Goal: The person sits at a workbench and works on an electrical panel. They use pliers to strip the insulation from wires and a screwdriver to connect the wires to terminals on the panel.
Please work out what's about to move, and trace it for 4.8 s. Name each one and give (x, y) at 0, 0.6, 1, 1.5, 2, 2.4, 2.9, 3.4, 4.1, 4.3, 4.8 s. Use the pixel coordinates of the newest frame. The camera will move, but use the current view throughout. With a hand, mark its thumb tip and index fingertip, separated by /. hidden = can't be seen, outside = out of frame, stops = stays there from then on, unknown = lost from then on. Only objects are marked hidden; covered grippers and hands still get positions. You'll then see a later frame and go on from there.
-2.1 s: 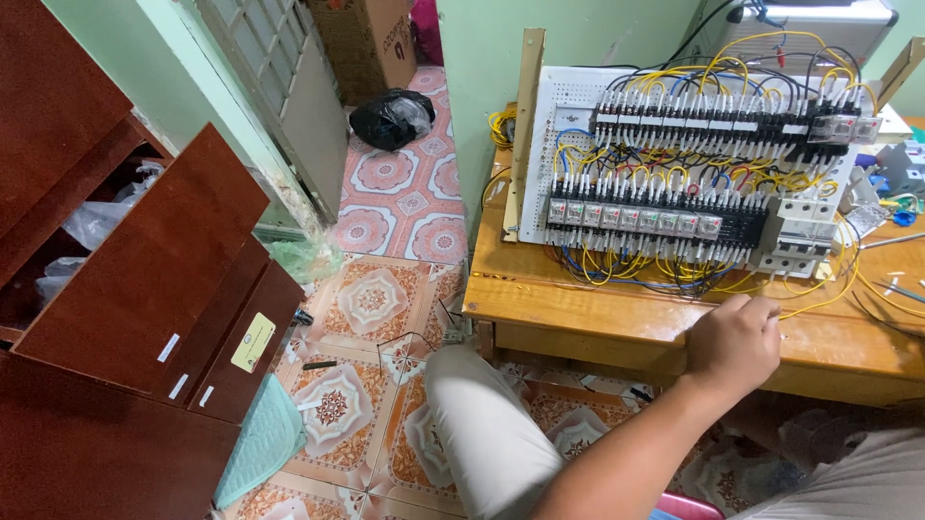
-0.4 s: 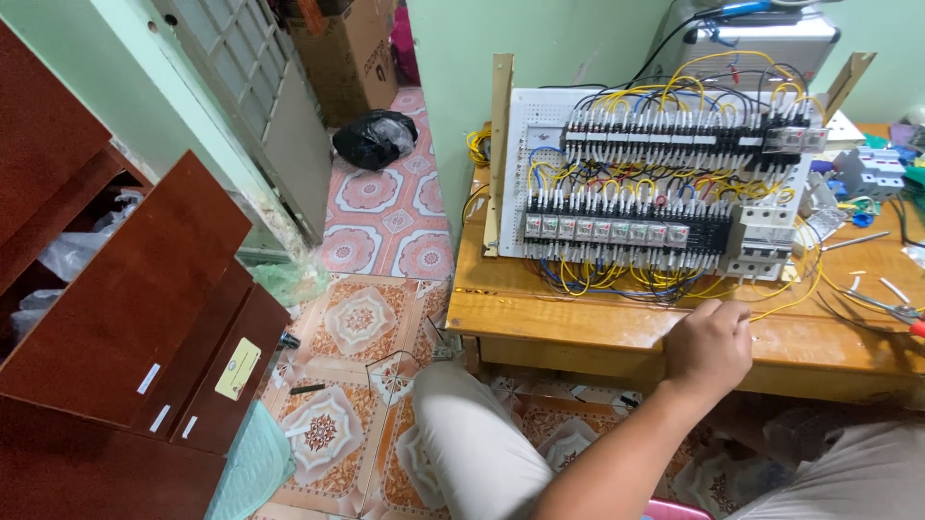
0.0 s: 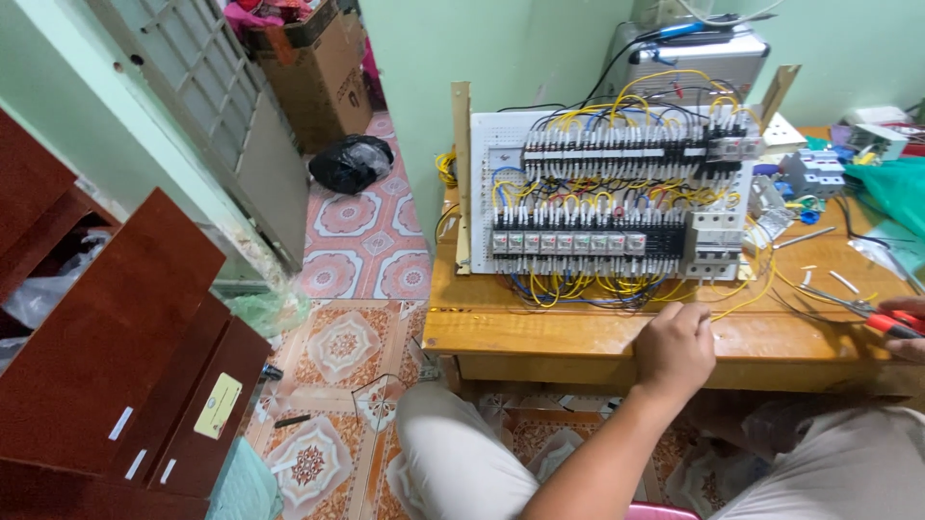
red-handled stripping pliers: (864, 311) (890, 321) (893, 296) (891, 292) (906, 291) stops
length of yellow wire: (734, 308) (749, 317) (758, 314) (761, 314) (758, 314) (756, 314) (756, 318) (766, 319) (757, 325) (740, 330) (635, 313)
left hand: (700, 323)/(709, 310) (703, 325)/(711, 319) (707, 324)/(713, 319) (709, 325)/(716, 318) (711, 323)/(718, 317) (709, 325)/(714, 315) (709, 329)/(715, 322) (720, 320)/(724, 315) (721, 331)/(726, 337) (690, 347)/(694, 355) (522, 321)/(522, 326)
right hand: (883, 343)/(874, 300) (916, 358)/(903, 323) (910, 316)/outside (902, 313)/outside (828, 324)/(835, 300) (844, 319)/(841, 325) (850, 325)/(866, 323) (812, 320)/(816, 309) (769, 296)/(764, 290) (767, 293)/(756, 295) (761, 295)/(756, 291)

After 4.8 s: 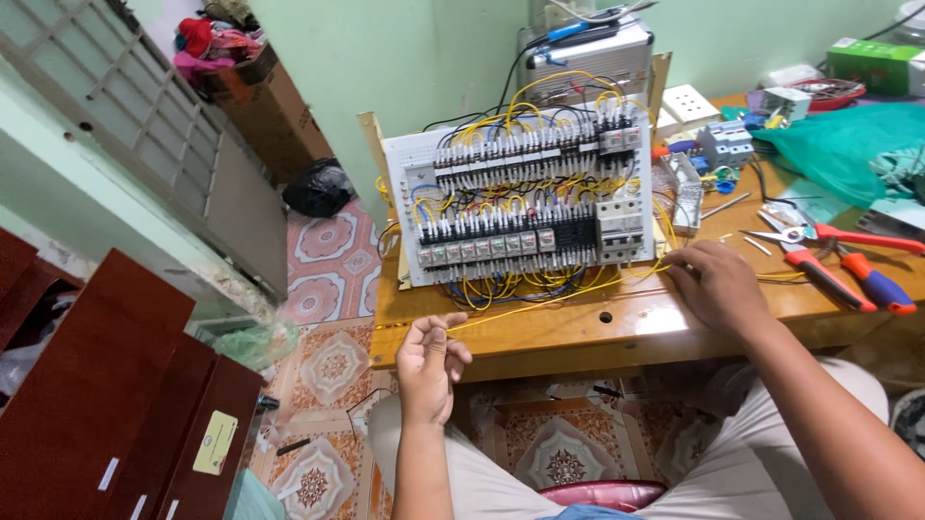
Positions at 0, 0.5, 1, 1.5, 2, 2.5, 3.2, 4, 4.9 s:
red-handled stripping pliers: (807, 243) (807, 243) (807, 243) (807, 243) (807, 243) (807, 243) (807, 243) (862, 255) (677, 354)
length of yellow wire: (542, 303) (546, 308) (503, 300) (500, 299) (502, 294) (545, 321) (543, 344) (538, 348) (535, 345)
left hand: (441, 326)/(443, 330) (444, 319)/(443, 306) (427, 285)/(421, 280) (424, 285)/(418, 277) (423, 288)/(417, 278) (504, 300)/(496, 290) (634, 295)/(634, 296) stops
right hand: (669, 267)/(666, 264) (671, 271)/(665, 264) (601, 302)/(587, 286) (589, 282)/(585, 274) (585, 268)/(574, 266) (623, 298)/(612, 282) (735, 260)/(749, 238) (873, 292)/(903, 219) (681, 372)/(664, 333)

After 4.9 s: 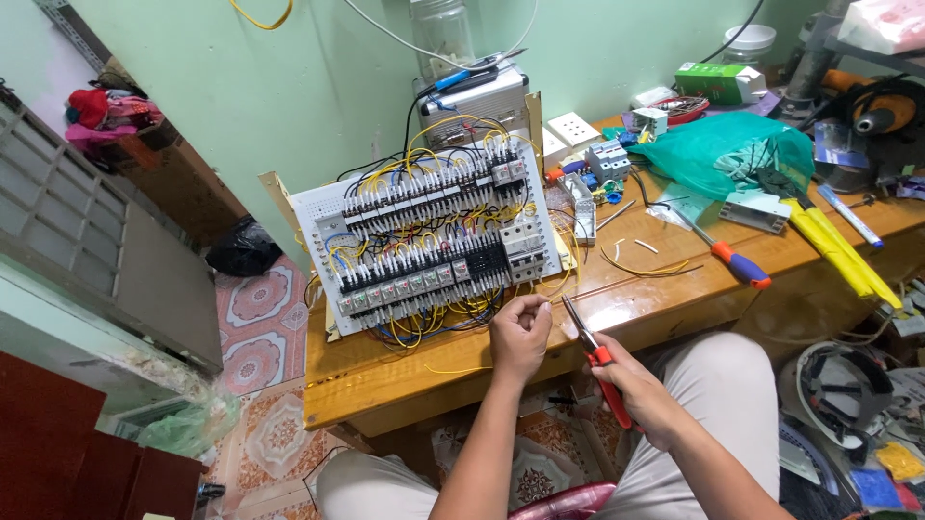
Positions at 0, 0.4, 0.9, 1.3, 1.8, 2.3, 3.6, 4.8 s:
red-handled stripping pliers: (596, 354) (586, 350) (585, 350) (610, 338) (615, 305) (615, 305) (615, 305) (627, 309)
length of yellow wire: (465, 370) (475, 372) (544, 311) (541, 390) (483, 436) (459, 471) (532, 395) (485, 415)
small white wire sleeve: (617, 253) (617, 253) (617, 253) (617, 253) (617, 253) hidden (538, 388) hidden
left hand: (547, 306)/(551, 305) (555, 312)/(560, 308) (549, 310)/(553, 309) (544, 338)/(545, 338) (471, 394)/(475, 390) (456, 433)/(458, 430) (536, 398)/(536, 407) (480, 428)/(493, 415)
right hand: (598, 369)/(580, 336) (587, 363)/(571, 331) (584, 366)/(576, 327) (602, 359)/(602, 305) (608, 307)/(606, 283) (613, 240)/(613, 227) (540, 378)/(544, 380) (646, 339)/(623, 283)

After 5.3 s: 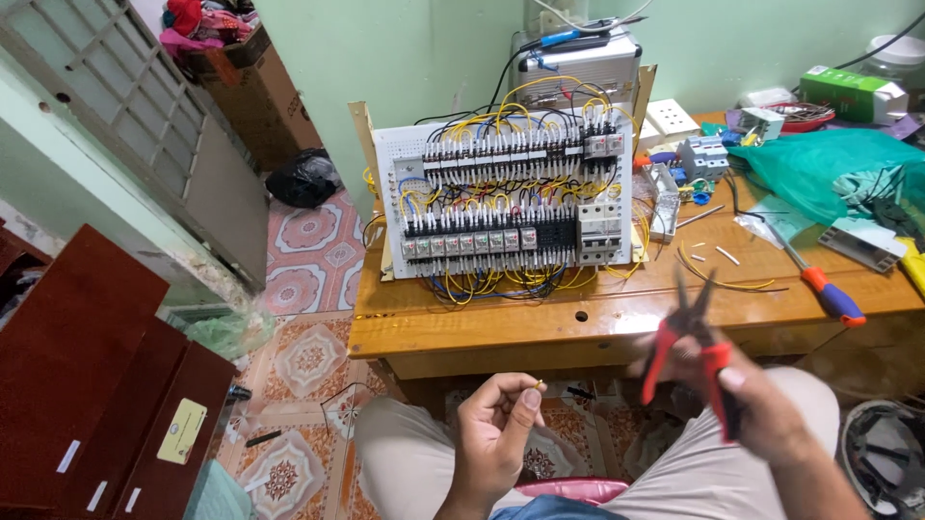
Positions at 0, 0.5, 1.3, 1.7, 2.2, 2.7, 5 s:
red-handled stripping pliers: (691, 341) (576, 415) (549, 422) (508, 429) (416, 405) (412, 339) (678, 307)
length of yellow wire: (538, 384) (536, 387) (509, 399) (462, 417) (385, 483) (376, 466) hidden
left hand: (536, 393)/(543, 390) (536, 396)/(537, 391) (512, 401)/(520, 404) (461, 417)/(470, 420) (369, 433)/(387, 421) (366, 426)/(366, 396) unknown
right hand: (723, 375)/(659, 330) (570, 445)/(558, 376) (544, 453)/(529, 386) (508, 472)/(481, 401) (409, 428)/(390, 377) (407, 324)/(398, 349) (750, 210)/(760, 214)

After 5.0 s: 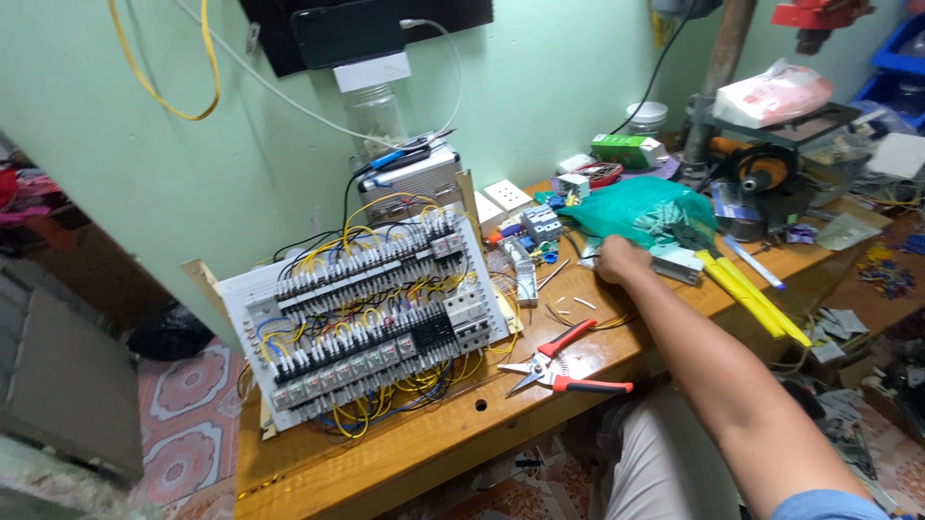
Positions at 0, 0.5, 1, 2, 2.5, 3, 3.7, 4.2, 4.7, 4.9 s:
yellow-handled crimping tool: (731, 282) (731, 282) (731, 282) (731, 282) (731, 282) (731, 282) (741, 282) (767, 274) (667, 389) (584, 447)
length of yellow wire: hidden hidden hidden (509, 515) (504, 512) (514, 510) outside outside outside outside
right hand: (593, 259)/(602, 259) (594, 255)/(609, 250) (624, 253)/(623, 240) (513, 450)/(504, 444) (514, 454)/(511, 451) (513, 468)/(513, 453) (740, 301)/(756, 281) (767, 314)/(773, 285) (677, 433)/(661, 424) (632, 472)/(573, 413)

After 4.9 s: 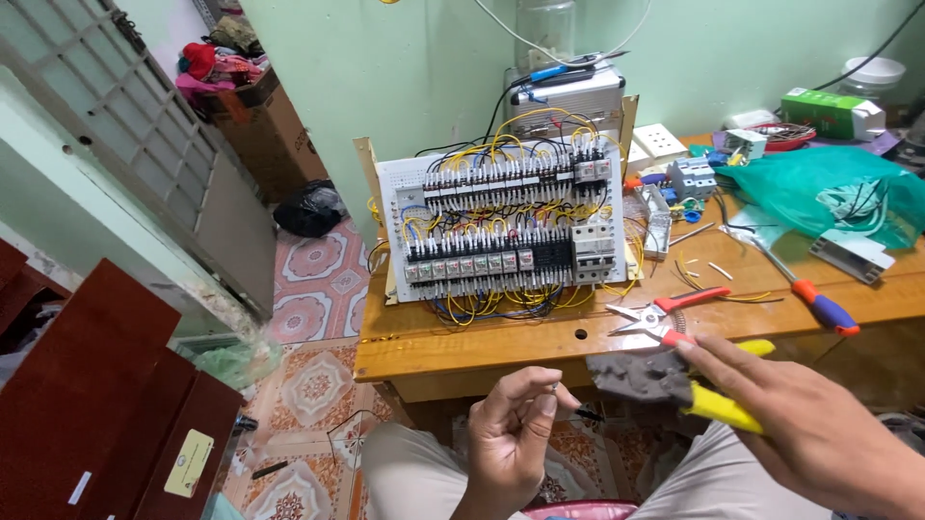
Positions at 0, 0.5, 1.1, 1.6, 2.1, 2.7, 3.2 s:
yellow-handled crimping tool: (687, 384) (656, 386) (656, 395) (657, 396) (660, 407) (637, 401) (648, 427)
length of yellow wire: (554, 390) (532, 373) (548, 376) (550, 374) (556, 378) (547, 403) (550, 432)
left hand: (552, 399)/(559, 379) (557, 406)/(569, 389) (562, 413)/(575, 396) (562, 409)/(578, 397) (569, 415)/(584, 401) (552, 408)/(562, 384) (574, 414)/(589, 396)
right hand: (733, 419)/(688, 348) (724, 411)/(659, 348) (739, 406)/(662, 349) (724, 409)/(675, 340) (722, 413)/(689, 383) (713, 419)/(704, 388) (693, 455)/(684, 434)

